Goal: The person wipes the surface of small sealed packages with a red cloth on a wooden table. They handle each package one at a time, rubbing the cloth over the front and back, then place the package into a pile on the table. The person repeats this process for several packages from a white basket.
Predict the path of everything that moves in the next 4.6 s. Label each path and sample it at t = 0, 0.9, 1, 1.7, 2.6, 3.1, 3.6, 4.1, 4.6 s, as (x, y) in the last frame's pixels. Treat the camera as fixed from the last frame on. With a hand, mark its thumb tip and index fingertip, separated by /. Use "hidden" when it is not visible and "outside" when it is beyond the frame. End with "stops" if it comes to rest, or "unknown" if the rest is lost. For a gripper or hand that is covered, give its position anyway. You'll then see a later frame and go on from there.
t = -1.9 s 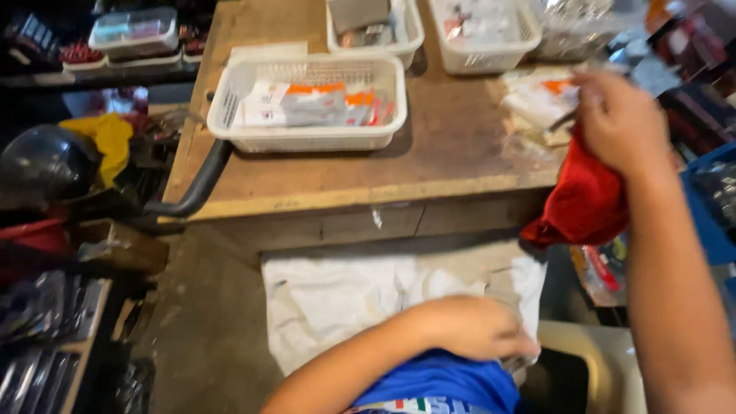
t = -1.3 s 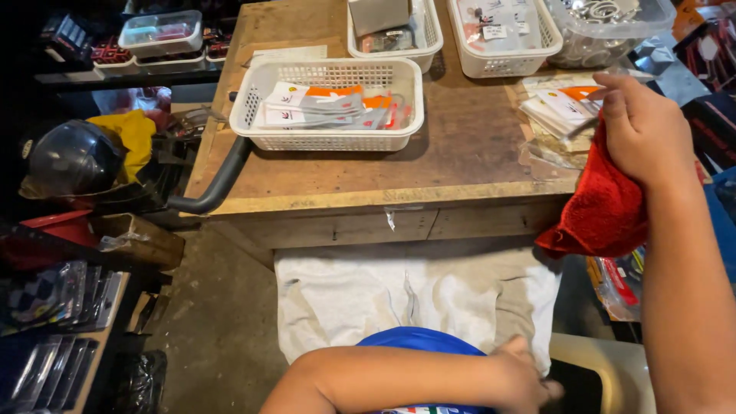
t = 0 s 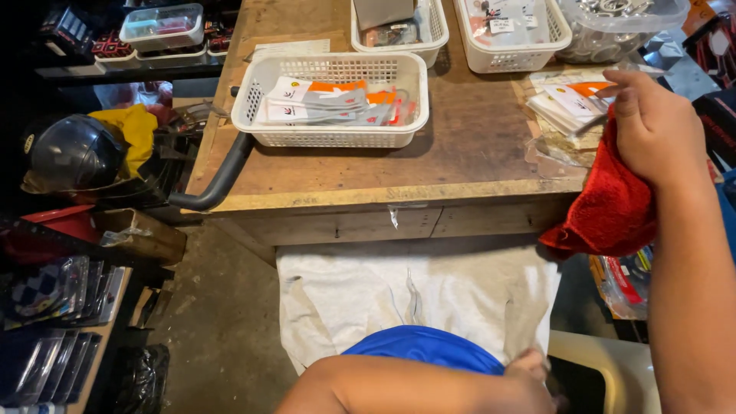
red cloth: (607, 207) (614, 199) (620, 197) (588, 217) (623, 218) (616, 210) (596, 200) (524, 232) (497, 235)
small orange, white and silver package: (320, 97) (320, 97) (320, 97) (330, 98) (315, 66) (484, 166) (478, 156) (474, 149) (474, 148)
left hand: (538, 400)/(531, 397) (461, 222)/(470, 194) (376, 135)/(376, 100) (334, 121)/(318, 72) (313, 75)/(312, 75) (485, 187)/(472, 140) (474, 164)/(467, 121) (474, 163)/(460, 123) (473, 166)/(459, 124)
right hand: (621, 87)/(614, 76) (672, 90)/(678, 98) (667, 99)/(668, 122) (603, 144)/(634, 145) (697, 151)/(683, 139) (703, 150)/(682, 161) (486, 190)/(484, 137) (490, 156)/(476, 119) (487, 184)/(482, 140)

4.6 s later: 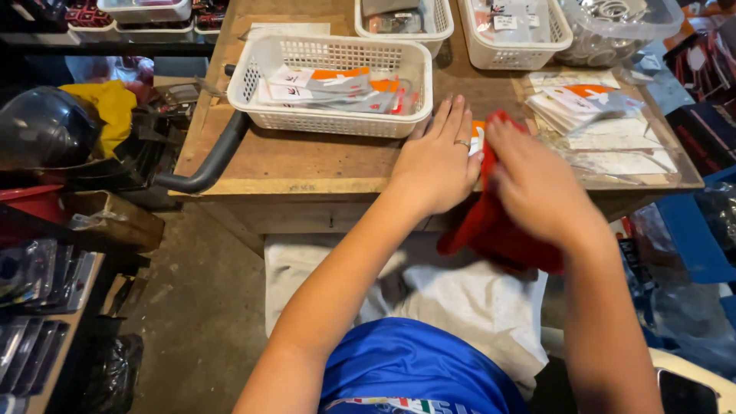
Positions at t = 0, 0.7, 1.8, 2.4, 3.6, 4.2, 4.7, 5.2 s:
red cloth: (500, 224) (496, 225) (479, 213) (479, 218) (491, 222) (492, 216) (497, 219) (489, 215)
right hand: (493, 173)/(488, 129) (482, 150)/(489, 115) (496, 210)/(497, 159) (482, 154)/(490, 116) (499, 171)/(503, 132) (495, 157)/(509, 116) (495, 162)/(508, 116) (504, 200)/(519, 151)

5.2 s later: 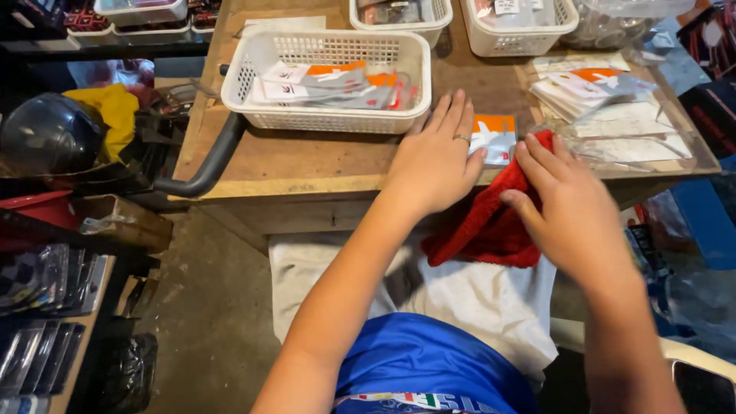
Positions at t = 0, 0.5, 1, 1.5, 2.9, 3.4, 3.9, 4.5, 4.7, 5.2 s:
red cloth: (492, 213) (510, 215) (490, 210) (482, 217) (489, 210) (484, 206) (488, 206) (480, 210) (492, 205) (490, 204)
small orange, white and silver package: (483, 139) (490, 149) (489, 143) (473, 150) (472, 138) (462, 137) (464, 141) (465, 134) stops
left hand: (479, 153)/(463, 106) (483, 158)/(479, 117) (484, 161)/(480, 112) (475, 167)/(472, 86) (478, 155)/(476, 75) (470, 150)/(438, 65) (470, 154)/(436, 64) (459, 144)/(434, 69) (458, 146)/(427, 68) (455, 144)/(428, 65)
right hand: (507, 197)/(522, 146) (538, 190)/(539, 169) (499, 191)/(515, 150) (481, 169)/(485, 121) (513, 186)/(496, 145) (493, 167)/(479, 127) (495, 167)/(481, 134) (485, 163)/(477, 128) (504, 178)/(488, 140) (504, 177)/(489, 140)

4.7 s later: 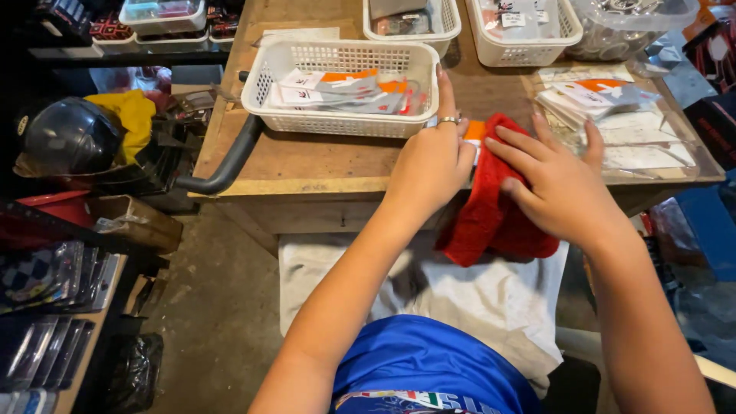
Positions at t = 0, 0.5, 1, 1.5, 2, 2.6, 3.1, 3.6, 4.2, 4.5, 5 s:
red cloth: (495, 205) (492, 204) (495, 209) (478, 205) (470, 210) (588, 234) (641, 219) (554, 189) (504, 222) (501, 201) (508, 215)
small orange, white and silver package: (473, 137) (474, 135) (480, 139) (482, 139) (475, 130) (462, 130) (494, 168) (501, 136) (480, 156) stops
left hand: (463, 147)/(435, 71) (461, 144)/(436, 67) (462, 141)/(433, 66) (460, 144)/(435, 68) (458, 150)/(456, 85) (497, 166)/(511, 137) (488, 182)/(493, 143) (474, 185)/(475, 132) (484, 176)/(473, 128) stops
right hand: (507, 178)/(493, 142) (507, 178)/(494, 142) (516, 212)/(509, 158) (484, 201)/(504, 141) (480, 169)/(503, 123) (671, 203)/(654, 201) outside/(728, 167) (497, 203)/(486, 149) (497, 178)/(506, 130) (497, 203)/(508, 142) (509, 154)/(505, 118)

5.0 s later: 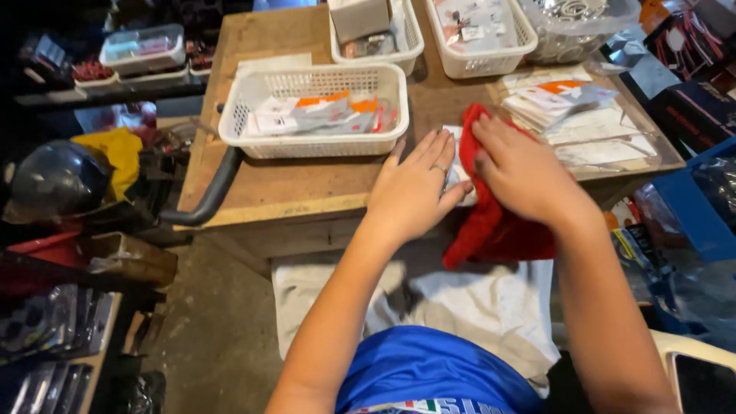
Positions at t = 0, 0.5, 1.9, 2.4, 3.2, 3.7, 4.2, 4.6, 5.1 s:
red cloth: (492, 219) (484, 216) (484, 214) (471, 217) (486, 211) (460, 225) (473, 218) (484, 212) (471, 215)
small orange, white and silver package: (457, 167) (454, 163) (445, 174) (446, 172) (444, 176) (450, 162) (450, 175) (446, 183) (450, 165)
left hand: (464, 185)/(450, 139) (462, 184)/(452, 139) (455, 188)/(443, 163) (453, 190)/(448, 142) (455, 186)/(445, 147) (454, 185)/(440, 140) (456, 189)/(442, 142) (450, 194)/(442, 157) (447, 182)/(453, 124)
right hand: (485, 160)/(478, 126) (470, 150)/(472, 121) (442, 139)/(453, 119) (450, 160)/(461, 130) (445, 129)/(455, 105) (466, 205)/(465, 156) (476, 180)/(464, 142) (448, 134)/(444, 115) (495, 180)/(478, 150)

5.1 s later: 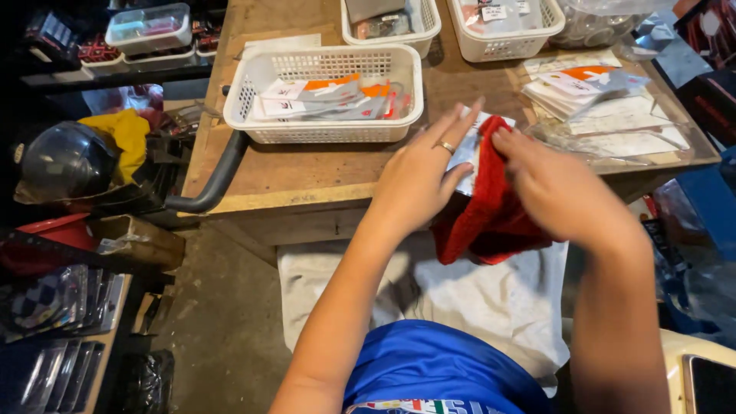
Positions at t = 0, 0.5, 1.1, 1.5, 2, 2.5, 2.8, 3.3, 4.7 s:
red cloth: (489, 207) (490, 200) (485, 208) (492, 202) (471, 208) (472, 207) (490, 203) (471, 218) (495, 207)
small orange, white and silver package: (469, 153) (481, 158) (467, 177) (470, 165) (475, 148) (474, 137) (472, 142) (469, 151) (472, 130)
left hand: (465, 171)/(475, 108) (461, 177)/(479, 156) (460, 178)/(480, 162) (457, 178)/(475, 167) (465, 174)/(486, 159) (462, 175)/(479, 159) (457, 178)/(469, 170) (460, 176)/(479, 161) (468, 176)/(479, 156)
right hand: (518, 170)/(500, 137) (500, 203)/(514, 146) (486, 158)/(476, 118) (472, 131)/(467, 100) (488, 189)/(487, 142) (490, 188)/(488, 138) (473, 132)/(467, 99) (490, 177)/(485, 133) (507, 134)/(493, 107)

